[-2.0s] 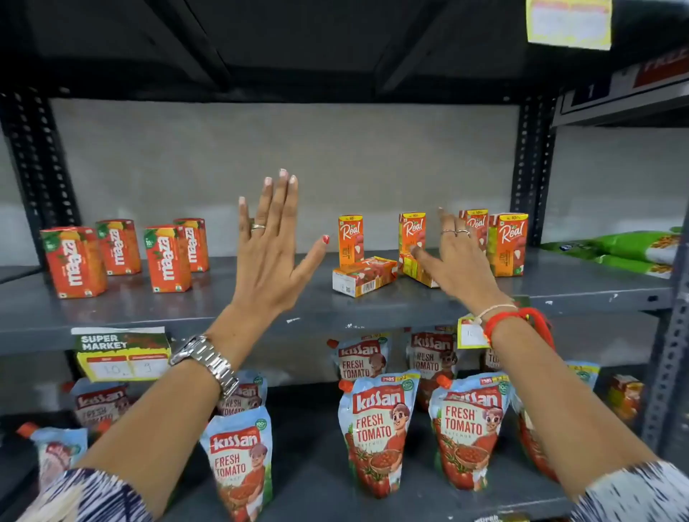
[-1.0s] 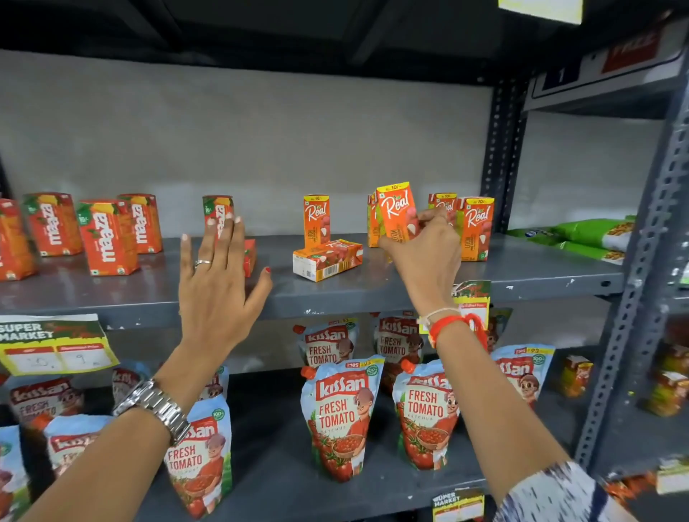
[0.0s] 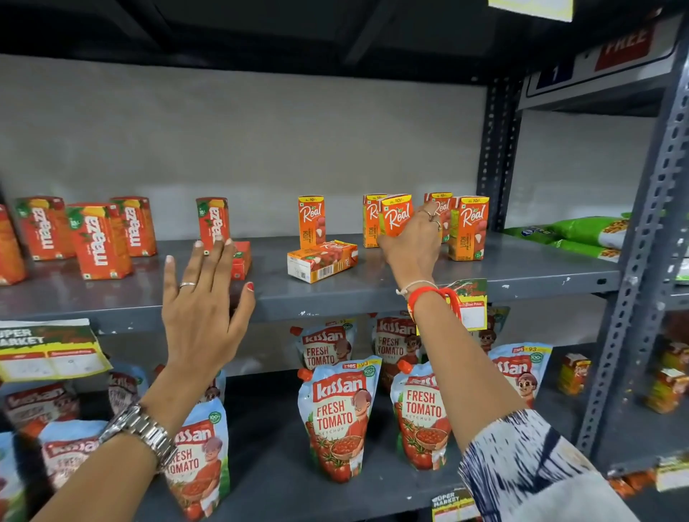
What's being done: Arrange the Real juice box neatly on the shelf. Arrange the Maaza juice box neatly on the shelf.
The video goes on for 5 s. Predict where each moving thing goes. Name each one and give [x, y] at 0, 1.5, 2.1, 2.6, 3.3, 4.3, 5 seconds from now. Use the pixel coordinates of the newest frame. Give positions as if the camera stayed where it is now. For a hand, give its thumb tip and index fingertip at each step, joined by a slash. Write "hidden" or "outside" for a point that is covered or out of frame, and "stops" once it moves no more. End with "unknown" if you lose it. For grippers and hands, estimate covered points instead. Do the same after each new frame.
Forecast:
orange Real juice box: [395, 219] [402, 230] stops
orange Real juice box: [322, 260] [315, 255] [324, 213] [329, 219] [320, 229] [322, 235] [322, 235]
red Maaza juice box: [240, 259] [240, 259] [240, 259] [240, 259] [240, 259] [225, 249] [213, 210]
left hand: [245, 280]/[222, 243] [228, 304]/[207, 262] [229, 302]/[209, 263] [229, 301]/[209, 265] [228, 301]/[206, 262] [95, 299]/[79, 263] [92, 295]/[81, 263]
right hand: [380, 235]/[428, 205] [311, 262]/[330, 265] [298, 241]/[345, 227] [303, 237]/[349, 210] [295, 249]/[346, 210] [193, 247]/[235, 258] [170, 235]/[221, 218]

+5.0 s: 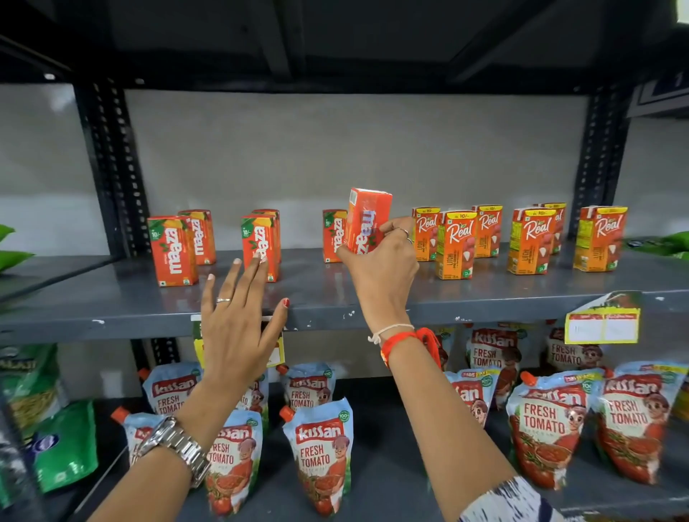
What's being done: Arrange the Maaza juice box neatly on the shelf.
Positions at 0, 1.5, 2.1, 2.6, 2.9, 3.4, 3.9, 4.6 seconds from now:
red Maaza juice box: [367, 221] [344, 246] stops
left hand: [284, 295]/[260, 267] [280, 301]/[260, 264] [325, 241]/[325, 250] [319, 228]/[329, 252] [287, 223]/[299, 238] [191, 256]/[152, 239] [203, 267]/[174, 251] [201, 267]/[173, 255]
right hand: [338, 243]/[383, 228] [321, 243]/[366, 241] [366, 261]/[358, 247] [363, 260]/[354, 250] [384, 250]/[379, 230] [251, 262]/[287, 244] [237, 261]/[273, 248] [235, 257]/[272, 244]

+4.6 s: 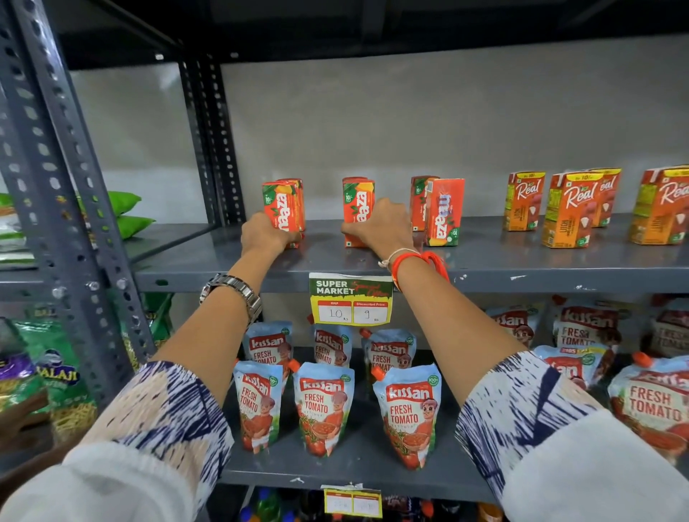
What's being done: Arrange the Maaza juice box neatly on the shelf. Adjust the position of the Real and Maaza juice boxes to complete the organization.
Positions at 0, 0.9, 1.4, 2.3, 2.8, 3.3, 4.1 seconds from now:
red Maaza juice box: [281, 212] [262, 215] stops
left hand: [303, 231]/[276, 220] [361, 191]/[327, 163] [475, 220]/[423, 202] [466, 225]/[430, 213] [481, 203]/[428, 177] [657, 200]/[618, 185] [665, 232]/[633, 215]
right hand: [338, 221]/[370, 210] [515, 197]/[519, 195] [547, 219]/[577, 207] [537, 219]/[562, 203] [621, 192]/[639, 183] outside outside

